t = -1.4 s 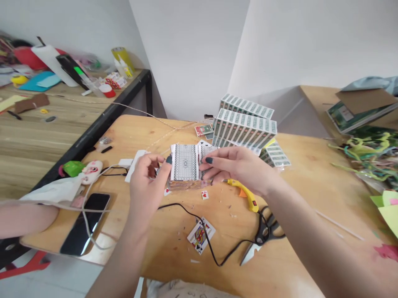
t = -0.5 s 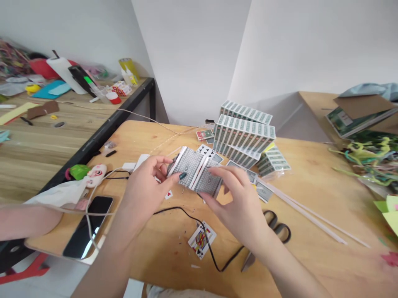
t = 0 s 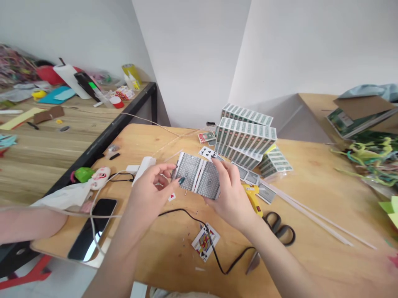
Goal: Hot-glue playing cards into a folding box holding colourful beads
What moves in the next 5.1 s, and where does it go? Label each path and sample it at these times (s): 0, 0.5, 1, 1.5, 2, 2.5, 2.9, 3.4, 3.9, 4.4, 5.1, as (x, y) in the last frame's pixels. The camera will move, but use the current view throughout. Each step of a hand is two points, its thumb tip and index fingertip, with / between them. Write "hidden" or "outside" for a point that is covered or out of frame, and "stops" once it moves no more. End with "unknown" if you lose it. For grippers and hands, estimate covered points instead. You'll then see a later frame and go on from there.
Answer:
patterned playing-card box: (198, 175) (199, 177) (200, 176) (203, 177) (204, 175) (204, 175) (200, 174) (199, 172) (198, 170) (198, 170) (200, 167)
left hand: (180, 180)/(175, 170) (179, 187)/(175, 178) (184, 190)/(180, 190) (187, 200)/(188, 196) (194, 215)/(199, 204) (194, 195)/(191, 211) (192, 198)/(179, 208) (190, 198)/(180, 202) (187, 193)/(176, 183) (187, 191)/(175, 182) (187, 187)/(177, 179)
right hand: (210, 192)/(212, 160) (213, 192)/(209, 167) (215, 192)/(207, 172) (218, 194)/(208, 177) (220, 191)/(209, 178) (219, 190)/(209, 176) (208, 193)/(201, 178) (207, 194)/(201, 178) (201, 191)/(198, 176) (198, 190)/(197, 176) (199, 186)/(197, 172)

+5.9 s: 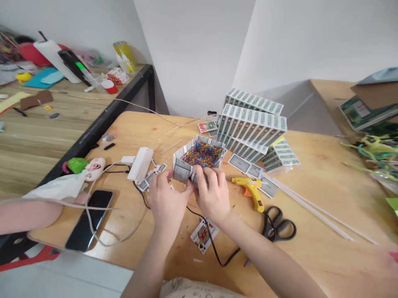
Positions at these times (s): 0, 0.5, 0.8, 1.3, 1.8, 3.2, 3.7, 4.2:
patterned playing-card box: (198, 160) (198, 159) (199, 159) (198, 160) (198, 160) (199, 158) (194, 168) (205, 190)
left hand: (186, 180)/(174, 173) (186, 180)/(175, 173) (185, 181)/(174, 174) (186, 177)/(173, 179) (185, 182)/(174, 177) (186, 178)/(177, 175) (186, 180)/(175, 164) (193, 181)/(195, 157)
right hand: (195, 182)/(194, 167) (195, 184)/(194, 168) (196, 183)/(195, 169) (197, 184)/(193, 172) (199, 184)/(194, 169) (197, 181)/(194, 167) (195, 183)/(211, 159) (222, 183)/(221, 161)

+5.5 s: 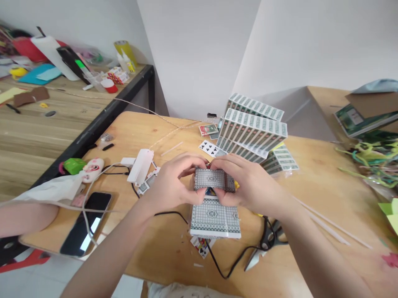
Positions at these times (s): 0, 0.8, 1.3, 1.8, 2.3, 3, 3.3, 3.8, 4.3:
left hand: (202, 191)/(207, 171) (197, 187)/(202, 173) (198, 187)/(202, 174) (198, 189)/(200, 174) (196, 190)/(200, 177) (200, 192)/(203, 171) (199, 190)/(202, 171) (198, 188)/(200, 172) (198, 190)/(201, 169)
right hand: (218, 188)/(211, 172) (210, 189)/(202, 177) (213, 190)/(209, 173) (212, 188)/(206, 178) (211, 191)/(208, 176) (215, 192)/(214, 177) (215, 191)/(212, 174) stops

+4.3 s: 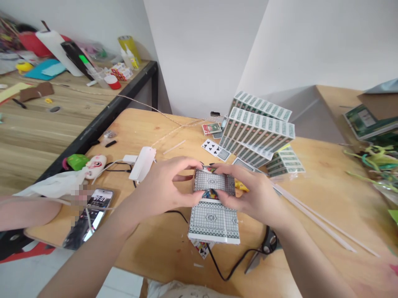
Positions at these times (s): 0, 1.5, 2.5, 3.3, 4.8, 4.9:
patterned playing-card box: (214, 207) (211, 209) (210, 208) (194, 162) (199, 174) (204, 179)
left hand: (200, 192)/(205, 169) (201, 189)/(209, 181) (202, 188)/(209, 179) unknown
right hand: (219, 193)/(216, 175) (216, 190)/(211, 180) (217, 194)/(212, 177) (257, 177)/(250, 160) (243, 194)/(257, 192) (245, 193)/(257, 192)

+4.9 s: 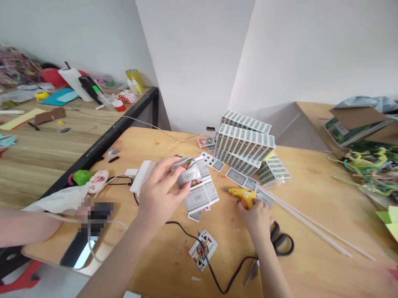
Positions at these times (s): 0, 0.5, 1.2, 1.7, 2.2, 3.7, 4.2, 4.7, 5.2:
patterned playing-card box: (197, 184) (198, 188) (199, 189) (202, 189) (202, 188) (204, 187) stops
yellow hot glue gun: (244, 196) (274, 177) (234, 169) (231, 173) (234, 172) (238, 172) (243, 172) (244, 172) (242, 175)
left hand: (186, 181)/(189, 172) (188, 197)/(195, 187) (188, 207)/(197, 195) (189, 204)/(199, 192) (190, 203)/(200, 190) (193, 199)/(201, 188) (193, 199)/(203, 187) (193, 199)/(203, 187) (197, 200)/(202, 189)
right hand: (240, 201)/(252, 200) (263, 188)/(282, 185) (232, 181)/(241, 172) (233, 183)/(237, 178) (235, 182)/(241, 181) (244, 182)/(247, 179) (246, 182)/(250, 179) (249, 182)/(252, 178) (249, 183)/(249, 180)

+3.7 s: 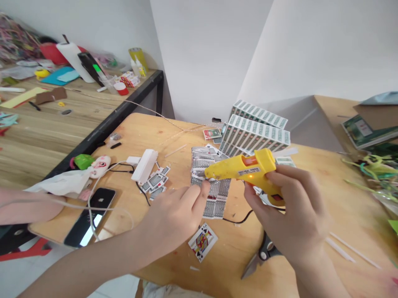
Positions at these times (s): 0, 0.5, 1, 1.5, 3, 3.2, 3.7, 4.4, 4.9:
yellow hot glue gun: (250, 170) (255, 170) (257, 170) (254, 173) (257, 176) (258, 176) (256, 176) (258, 176) (256, 173)
right hand: (257, 182)/(263, 180) (258, 182)/(266, 180) (262, 182)/(269, 179) (262, 184)/(265, 181) (266, 186)/(269, 184) (265, 188)/(269, 186) (268, 188)/(269, 188) (275, 192)/(273, 188) (272, 186)/(270, 183)

